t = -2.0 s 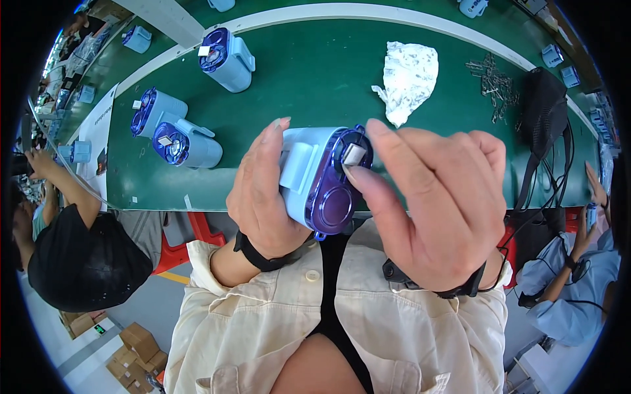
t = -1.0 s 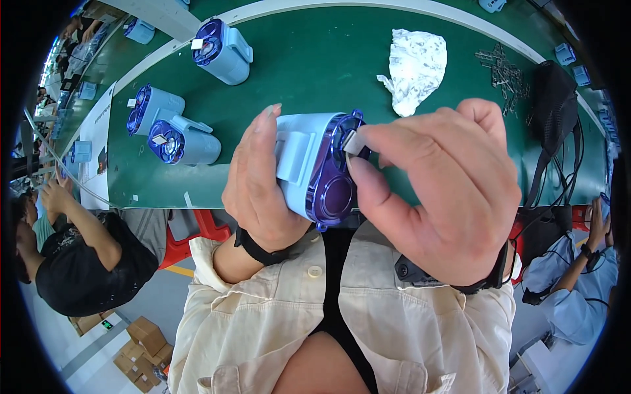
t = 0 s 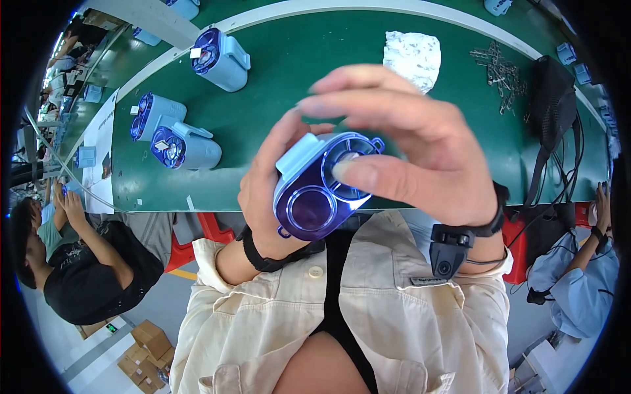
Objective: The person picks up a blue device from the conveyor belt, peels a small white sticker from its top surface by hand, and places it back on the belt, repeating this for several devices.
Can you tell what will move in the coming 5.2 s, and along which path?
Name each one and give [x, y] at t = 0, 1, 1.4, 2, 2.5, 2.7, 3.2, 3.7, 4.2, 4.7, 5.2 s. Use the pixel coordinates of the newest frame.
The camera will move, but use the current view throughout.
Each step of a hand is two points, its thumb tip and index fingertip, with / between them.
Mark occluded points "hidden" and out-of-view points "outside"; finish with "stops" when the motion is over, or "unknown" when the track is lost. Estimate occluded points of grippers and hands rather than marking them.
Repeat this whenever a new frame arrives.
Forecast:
light blue device with purple top: [323, 185] [331, 188] [348, 126] outside outside stops
light blue device with purple top: hidden hidden outside outside outside [284, 124] [335, 203] [328, 171] [332, 177] [343, 194] [340, 185]
left hand: [353, 192]/[288, 111] [361, 202]/[298, 132] [369, 177]/[291, 87] [350, 159]/[275, 73] [335, 147]/[249, 74] [338, 168]/[263, 69] [360, 249]/[335, 151] [339, 175]/[281, 145] [352, 178]/[283, 157] [363, 189]/[297, 171] [367, 184]/[302, 161]
right hand: [355, 156]/[326, 115] [362, 172]/[312, 147] [314, 161]/[319, 61] outside outside [356, 147]/[255, 66] [380, 209]/[369, 184] [356, 155]/[364, 154] [348, 157]/[353, 125] [367, 192]/[339, 155] [363, 188]/[343, 147]

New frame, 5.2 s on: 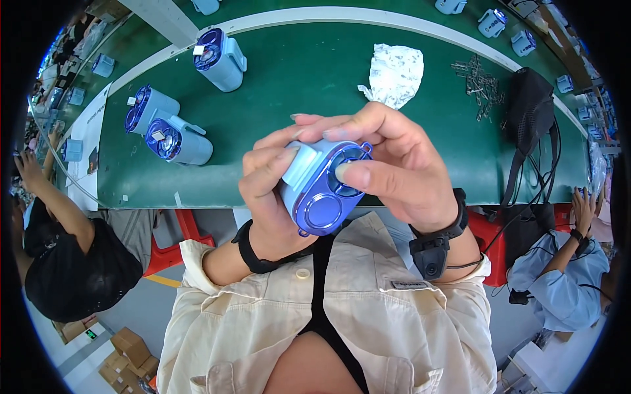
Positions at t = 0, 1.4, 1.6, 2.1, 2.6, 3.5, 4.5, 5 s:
light blue device with purple top: [323, 185] outside stops
light blue device with purple top: hidden outside outside [332, 193] [321, 194] [315, 192] [310, 182] [313, 186]
left hand: [352, 181]/[296, 151] [327, 170]/[263, 100] [323, 173]/[253, 101] [336, 252]/[307, 116] [346, 223]/[299, 160] [340, 198]/[285, 160] [348, 204]/[287, 141] [339, 189]/[280, 153]
right hand: [352, 176]/[334, 139] outside outside [362, 236]/[304, 142] [363, 195]/[366, 181] [356, 183]/[365, 166] [357, 184]/[350, 148] [348, 159]/[299, 132]

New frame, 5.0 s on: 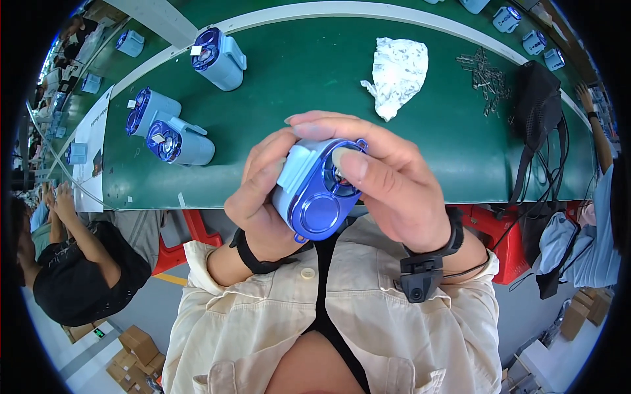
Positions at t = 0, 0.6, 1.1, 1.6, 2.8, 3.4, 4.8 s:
light blue device with purple top: [317, 187] [300, 172] [296, 169] [303, 170] [303, 171] outside hidden
light blue device with purple top: outside outside outside outside outside outside [348, 192]
left hand: [344, 191]/[281, 157] [331, 170]/[253, 145] [325, 168]/[252, 149] [318, 152]/[254, 145] [342, 181]/[255, 149] [333, 173]/[241, 124] [363, 239]/[305, 147]
right hand: [351, 161]/[301, 134] [332, 149]/[323, 102] [338, 163]/[345, 140] [346, 144]/[342, 130] [327, 136]/[287, 109] outside [383, 226]/[375, 179]

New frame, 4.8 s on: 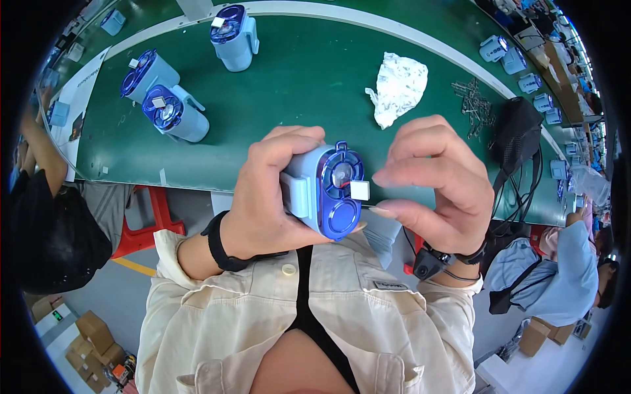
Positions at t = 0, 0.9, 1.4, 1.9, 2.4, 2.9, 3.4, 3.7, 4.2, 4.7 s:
light blue device with purple top: [325, 191] [327, 192] [323, 188] [320, 188] [323, 201] [323, 184] [319, 184] stops
left hand: [349, 234]/[314, 137] [355, 231]/[326, 142] [348, 227]/[324, 144] [346, 234]/[322, 139] [344, 247]/[323, 151] [342, 231]/[320, 140] [344, 235]/[317, 130] [342, 226]/[319, 136] stops
right hand: [379, 220]/[383, 176] [372, 184]/[378, 158] [375, 194]/[378, 165] [371, 181]/[377, 151] [360, 172]/[301, 148] [359, 151]/[310, 118] [356, 179]/[355, 147] [360, 172]/[363, 148] [359, 185]/[366, 154] [359, 183]/[363, 152]

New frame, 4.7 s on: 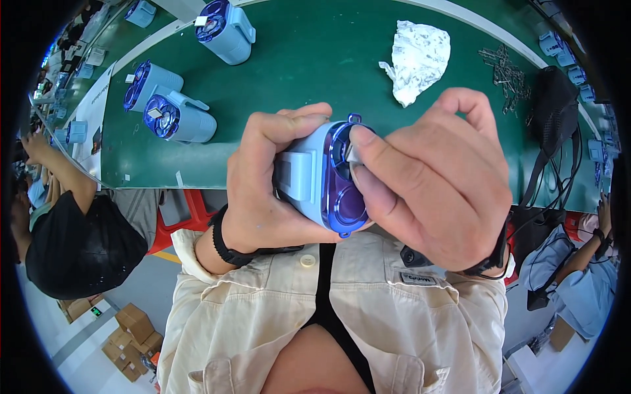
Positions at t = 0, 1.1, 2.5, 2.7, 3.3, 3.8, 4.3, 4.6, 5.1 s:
light blue device with purple top: [325, 177] [330, 187] outside stops
light blue device with purple top: [225, 32] [225, 32] [225, 32] [225, 32] [251, 50] [319, 153] [337, 165] [338, 167] [342, 163]
left hand: [363, 225]/[318, 123] [341, 252]/[318, 141] unknown
right hand: [371, 177]/[367, 142] [345, 179]/[305, 123] outside [233, 3]/outside [273, 71]/[227, 24] [369, 206]/[324, 92] [375, 171]/[387, 157] [383, 155]/[387, 150] [384, 157]/[392, 145]

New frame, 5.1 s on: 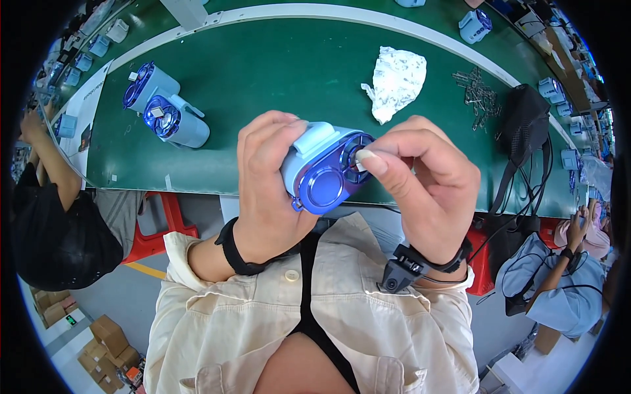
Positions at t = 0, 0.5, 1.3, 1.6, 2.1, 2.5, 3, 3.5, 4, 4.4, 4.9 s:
light blue device with purple top: [327, 167] [325, 163] [325, 171] [334, 187] [339, 213] [341, 214] [340, 199] [342, 175] [337, 177] [330, 171] [330, 173]
left hand: [333, 175]/[302, 122] [325, 166]/[298, 118] [335, 184]/[303, 122] [338, 235]/[330, 142] [326, 279]/[350, 181] [334, 269]/[350, 179] [341, 251]/[345, 162] [348, 183]/[327, 136] [350, 186]/[331, 141] [340, 176]/[331, 137] [337, 173]/[323, 141]
right hand: [364, 163]/[371, 153] [363, 179]/[381, 157] [383, 188]/[385, 163] [394, 204]/[389, 181] [404, 251]/[388, 228] [399, 247]/[384, 226] [391, 230]/[380, 207] [397, 181]/[373, 147] [377, 179]/[384, 152] [374, 179]/[381, 157] [366, 187]/[369, 162]

